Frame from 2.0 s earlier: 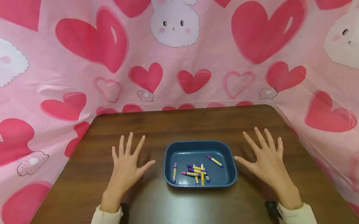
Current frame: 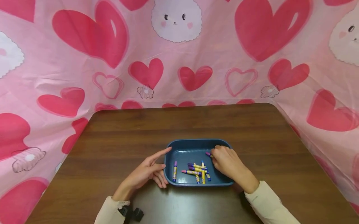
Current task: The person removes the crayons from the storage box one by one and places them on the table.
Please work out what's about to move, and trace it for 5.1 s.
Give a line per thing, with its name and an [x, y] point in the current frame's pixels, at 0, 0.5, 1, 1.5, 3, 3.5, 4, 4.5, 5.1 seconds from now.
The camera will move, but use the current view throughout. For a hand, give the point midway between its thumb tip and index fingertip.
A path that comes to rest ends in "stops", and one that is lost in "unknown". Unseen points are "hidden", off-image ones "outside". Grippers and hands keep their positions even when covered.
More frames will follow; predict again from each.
magenta crayon: [211, 156] [211, 155] [219, 155] [233, 147] [237, 161] stops
pale peach crayon: [203, 173] [203, 173] [203, 173] [203, 173] [203, 173] [203, 173] [203, 173] [200, 173] [202, 165]
right hand: [215, 159] [212, 158] [218, 157] [235, 148] [243, 157] [238, 152] [212, 166] [202, 178] [203, 170]

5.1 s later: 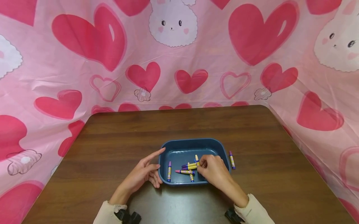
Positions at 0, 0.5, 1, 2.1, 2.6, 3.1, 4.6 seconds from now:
pale peach crayon: [199, 164] [202, 156] [214, 150] [237, 157] stops
right hand: [200, 169] [204, 160] [215, 154] [238, 160] [237, 163] [238, 163] [176, 170]

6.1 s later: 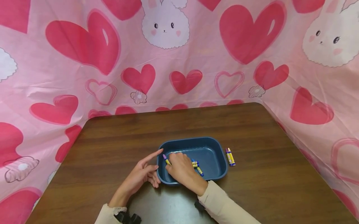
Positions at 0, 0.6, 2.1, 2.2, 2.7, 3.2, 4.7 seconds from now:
lavender crayon: [168, 163] [182, 154] [235, 149] [236, 151] [234, 157] [233, 156] hidden
right hand: [168, 167] [183, 159] [236, 151] [237, 153] [236, 159] [236, 159] [216, 148]

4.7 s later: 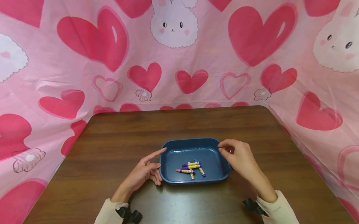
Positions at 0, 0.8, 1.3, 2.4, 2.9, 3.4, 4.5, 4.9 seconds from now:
dark blue crayon: hidden [190, 164] [190, 164] [194, 157] [201, 153] [217, 152] [238, 158] [239, 159]
right hand: [220, 150] [188, 165] [189, 168] [193, 159] [199, 155] [216, 152] [239, 157] [239, 158]

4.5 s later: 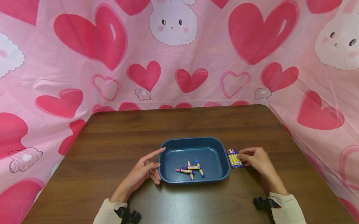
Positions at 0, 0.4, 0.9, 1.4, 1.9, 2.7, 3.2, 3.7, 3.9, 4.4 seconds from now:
right hand: [239, 157] [239, 157] [242, 155] [245, 146] [214, 151] [184, 174] [186, 170] [188, 174] [186, 171] [186, 169]

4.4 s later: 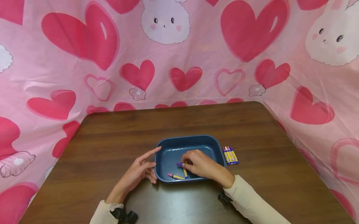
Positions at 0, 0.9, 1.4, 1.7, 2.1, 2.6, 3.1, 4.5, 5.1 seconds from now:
dark purple crayon: [185, 166] [186, 163] [197, 159] [205, 155] [222, 151] [237, 149] [238, 152] [237, 155] hidden
right hand: [181, 168] [183, 165] [195, 161] [204, 157] [221, 150] [237, 146] [238, 150] [238, 152] [223, 148]

